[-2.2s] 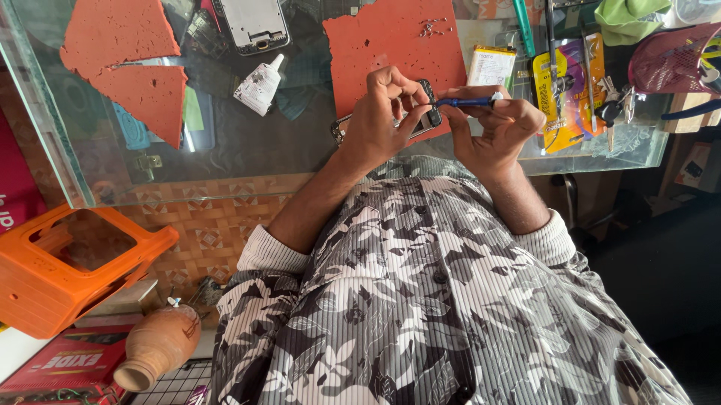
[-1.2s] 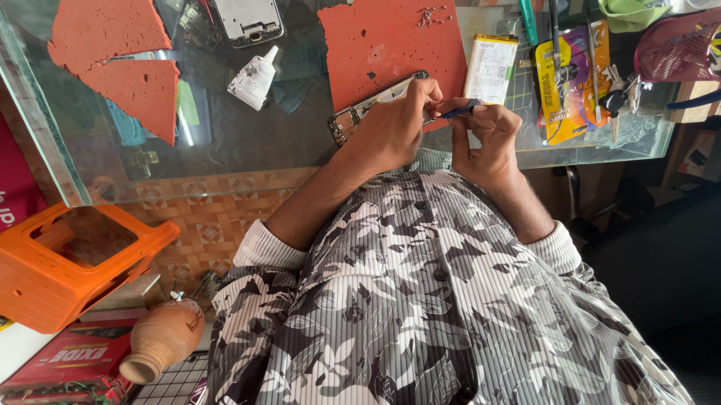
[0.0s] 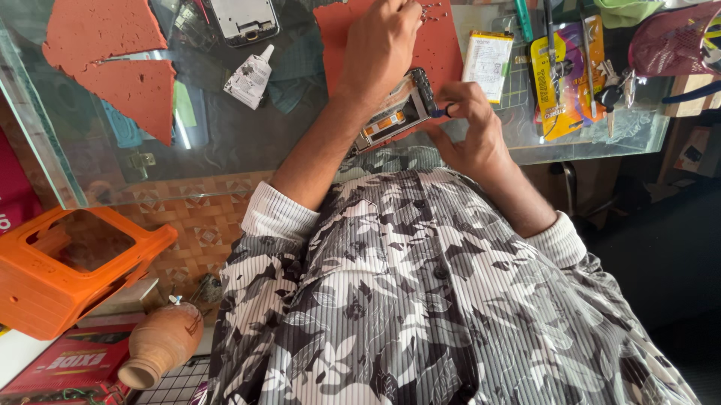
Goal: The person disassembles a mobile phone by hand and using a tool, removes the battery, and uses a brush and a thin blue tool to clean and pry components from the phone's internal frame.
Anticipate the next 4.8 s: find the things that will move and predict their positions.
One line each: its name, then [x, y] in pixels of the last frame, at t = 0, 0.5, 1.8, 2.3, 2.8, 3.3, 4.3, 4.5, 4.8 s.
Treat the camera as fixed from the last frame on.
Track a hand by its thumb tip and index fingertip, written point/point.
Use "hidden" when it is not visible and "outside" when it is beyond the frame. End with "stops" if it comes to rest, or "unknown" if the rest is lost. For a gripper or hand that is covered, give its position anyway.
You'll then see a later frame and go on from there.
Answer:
blue precision screwdriver: [443, 111] [440, 111] [444, 113] [446, 114] [445, 123] [453, 118] [483, 114] [473, 115] [470, 115]
left hand: [418, 19]/[412, 15] [418, 22]/[410, 18] [407, 79]/[404, 73] [413, 73]/[408, 71] [414, 72]/[410, 68] [418, 76]/[413, 58] [440, 112]/[425, 85] stops
right hand: [429, 124]/[459, 109] [435, 116]/[450, 111] [433, 113]/[460, 104] [432, 114]/[460, 106] [436, 129]/[467, 109] [443, 124]/[478, 121] [469, 117]/[523, 102] [464, 117]/[510, 107] [463, 117]/[502, 106]

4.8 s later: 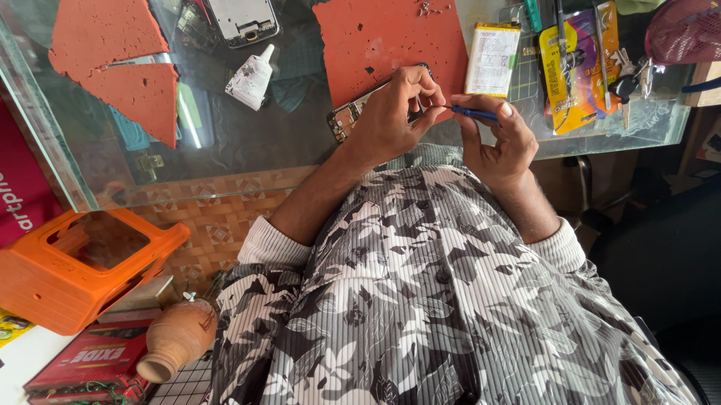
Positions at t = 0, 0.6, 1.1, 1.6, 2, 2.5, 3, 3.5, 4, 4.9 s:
blue precision screwdriver: [472, 113] [459, 104] [446, 111] [445, 107] [464, 101] [451, 101] [460, 91] [470, 102] [460, 103] [441, 88]
left hand: [443, 110]/[427, 84] [432, 109]/[437, 84] [423, 89]/[425, 69] [423, 14]/[411, 14] [429, 15]/outside [410, 46]/[399, 41] [422, 100]/[410, 81] [430, 109]/[417, 83] [428, 107]/[414, 84] [410, 99]/[413, 73]
right hand: [466, 115]/[505, 103] [463, 111]/[483, 84] [443, 118]/[462, 95] [442, 111]/[451, 87] [447, 101]/[471, 74] [453, 104]/[459, 81] [454, 98]/[474, 68] [461, 107]/[509, 98] [454, 109]/[488, 100] [439, 97]/[455, 77]

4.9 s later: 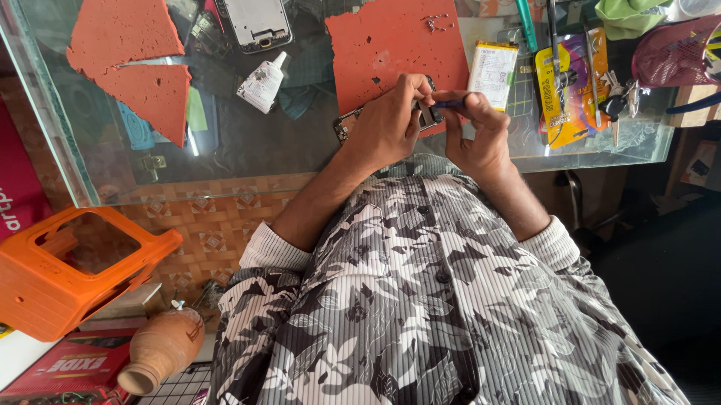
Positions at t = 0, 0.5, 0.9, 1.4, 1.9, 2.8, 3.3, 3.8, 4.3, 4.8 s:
blue precision screwdriver: [448, 104] [445, 103] [442, 98] [443, 99] [448, 100] [472, 107] [460, 102] [454, 101] [463, 96] [469, 95]
left hand: [418, 112]/[422, 88] [403, 87]/[402, 71] [419, 40]/[421, 21] [447, 25]/[443, 25] [440, 37]/[427, 29] [431, 107]/[414, 87] [434, 108]/[428, 85] [423, 106]/[431, 84] [385, 82]/[387, 65] [338, 85]/[346, 80]
right hand: [446, 111]/[464, 93] [434, 113]/[465, 96] [438, 105]/[459, 91] [441, 108]/[467, 91] [441, 100]/[466, 88] [460, 108]/[507, 107] [462, 108]/[482, 99] [456, 106]/[475, 92] [451, 109]/[484, 90] [445, 98]/[489, 91]

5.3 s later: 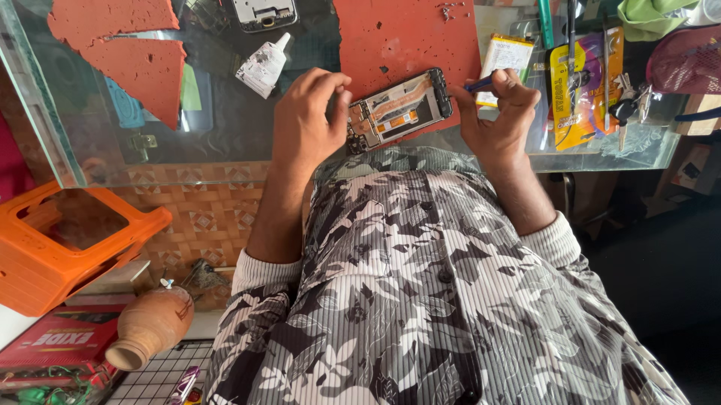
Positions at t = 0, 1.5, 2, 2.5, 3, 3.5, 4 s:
blue precision screwdriver: [480, 84] [558, 82] [551, 83] [548, 80] [557, 75] [551, 81] [508, 91]
opened phone with exposed internals: [395, 110] [403, 78] [409, 83] stops
left hand: [347, 88]/[345, 81] [374, 96]/[374, 83] [391, 131]/[392, 71] [428, 44]/[432, 21] outside [432, 11]/outside [423, 104]/[420, 97]
right hand: [457, 88]/[495, 76] [539, 87]/[617, 78] [531, 84]/[607, 74] [528, 84]/[601, 70] [537, 78]/[609, 63] [536, 82]/[605, 69] [490, 100]/[550, 81]

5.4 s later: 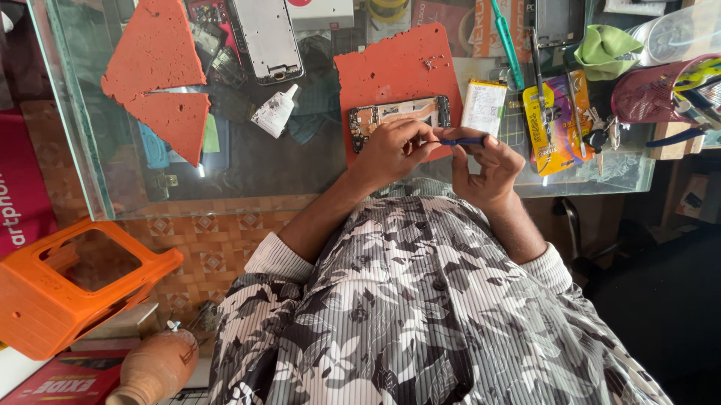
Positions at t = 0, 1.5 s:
blue precision screwdriver: [460, 141] [458, 93]
left hand: [435, 146]/[432, 141] [429, 108]/[434, 100]
right hand: [457, 145]/[485, 141] [459, 102]/[480, 86]

